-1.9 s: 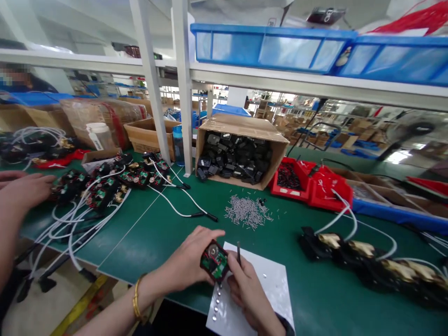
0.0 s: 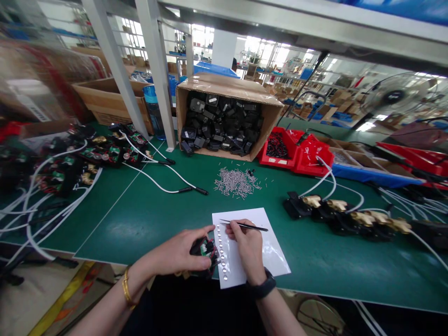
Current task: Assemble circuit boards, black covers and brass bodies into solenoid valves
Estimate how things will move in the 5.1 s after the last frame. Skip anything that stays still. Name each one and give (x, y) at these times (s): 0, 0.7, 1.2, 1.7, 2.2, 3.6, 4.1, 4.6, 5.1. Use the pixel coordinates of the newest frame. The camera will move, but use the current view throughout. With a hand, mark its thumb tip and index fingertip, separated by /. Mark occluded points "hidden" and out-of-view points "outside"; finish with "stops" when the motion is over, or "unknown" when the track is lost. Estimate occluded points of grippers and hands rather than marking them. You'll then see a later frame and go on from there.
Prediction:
valve body with circuit board and white cable: (204, 254) (199, 236) (205, 233) (203, 232) (205, 234) (204, 230) (203, 228) (202, 226) (201, 223)
black plastic cover: hidden hidden hidden hidden hidden hidden (183, 143) (223, 183) (244, 239)
black tweezers: (246, 226) (244, 226) (249, 230) (241, 233) (242, 229) (225, 249) (235, 208) (241, 182) (254, 211)
left hand: (209, 262)/(219, 227) (204, 254)/(201, 219) (209, 251)/(197, 219) (210, 250)/(198, 218) (211, 253)/(198, 219) (206, 244)/(203, 227) unknown
right hand: (231, 219)/(231, 224) (232, 221)/(235, 224) (240, 228)/(241, 230) (229, 230)/(230, 233) (226, 229)/(229, 230) (224, 238)/(223, 235) (179, 151)/(186, 148) (233, 192)/(233, 198) (248, 217)/(246, 212)

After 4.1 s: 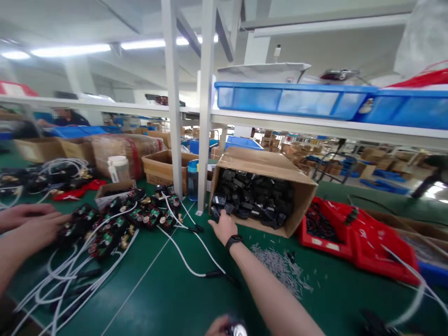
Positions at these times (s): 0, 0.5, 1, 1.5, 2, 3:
black plastic cover: (216, 214) (262, 278) outside outside outside outside
black tweezers: outside (286, 282) outside outside outside outside
right hand: (212, 222)/(218, 218) (278, 299)/(278, 307) outside outside outside outside

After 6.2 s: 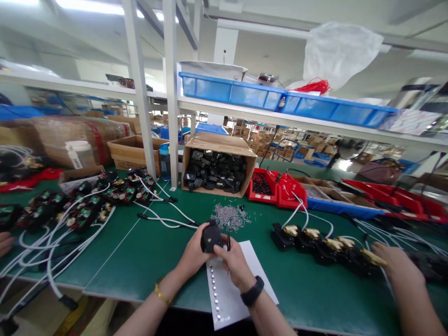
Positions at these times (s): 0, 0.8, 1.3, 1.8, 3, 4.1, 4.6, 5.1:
valve body with circuit board and white cable: (211, 239) hidden hidden hidden (226, 257) (222, 259) stops
black plastic cover: (212, 237) hidden hidden hidden (226, 264) (223, 268) stops
black tweezers: (228, 244) (237, 222) (252, 227) (257, 231) (243, 234) (245, 229) (237, 225) (239, 221)
left hand: (214, 256)/(207, 228) (211, 216)/(213, 216) unknown
right hand: (214, 251)/(218, 239) (241, 233)/(238, 224) (252, 236)/(248, 232) (256, 240)/(259, 242) (234, 242)/(233, 241) (239, 234)/(236, 235) (234, 230)/(236, 229) (238, 228)/(237, 228)

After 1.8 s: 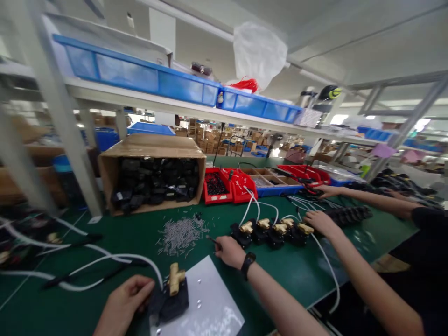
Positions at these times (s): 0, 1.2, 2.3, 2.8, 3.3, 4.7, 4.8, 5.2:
valve body with circuit board and white cable: hidden (177, 295) (172, 301) (172, 301) (171, 305) (164, 290) stops
black plastic cover: hidden (177, 307) (174, 315) (174, 315) (174, 319) (166, 305) stops
black tweezers: (214, 241) (198, 255) (199, 245) (191, 242) (193, 237) (193, 292) (191, 293) (182, 299)
right hand: (213, 253)/(216, 254) (184, 272)/(185, 269) (192, 256)/(189, 257) (188, 250)/(190, 248) (191, 247)/(190, 247) (183, 299)/(181, 299) (183, 299)/(180, 301) (183, 298)/(176, 305)

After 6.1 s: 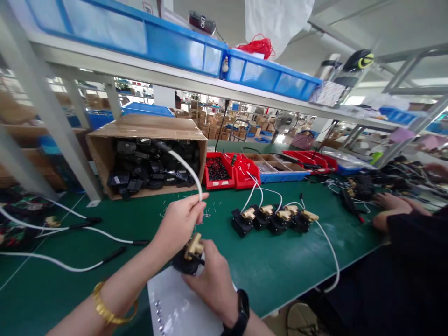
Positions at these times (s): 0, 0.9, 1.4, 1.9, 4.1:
valve body with circuit board and white cable: (190, 256) (294, 214) (282, 212) (287, 216) (287, 216)
black tweezers: (200, 262) (150, 241) (150, 241) hidden hidden
assembled black and brass valve: (243, 221) (228, 226) (230, 226) (237, 219) (240, 218)
assembled black and brass valve: (263, 217) (263, 217) (263, 217) (262, 210) (274, 203)
assembled black and brass valve: (281, 221) (281, 221) (281, 221) (270, 207) (283, 201)
assembled black and brass valve: (302, 220) (302, 220) (302, 220) (286, 220) (285, 203)
left hand: (204, 201)/(209, 202) (231, 232)/(225, 218) (233, 233)/(227, 214) (237, 227)/(236, 211) (242, 223)/(239, 208)
right hand: (191, 270)/(195, 246) (302, 217)/(311, 209) (293, 207)/(293, 200) (282, 232)/(295, 213) (268, 216)/(264, 202)

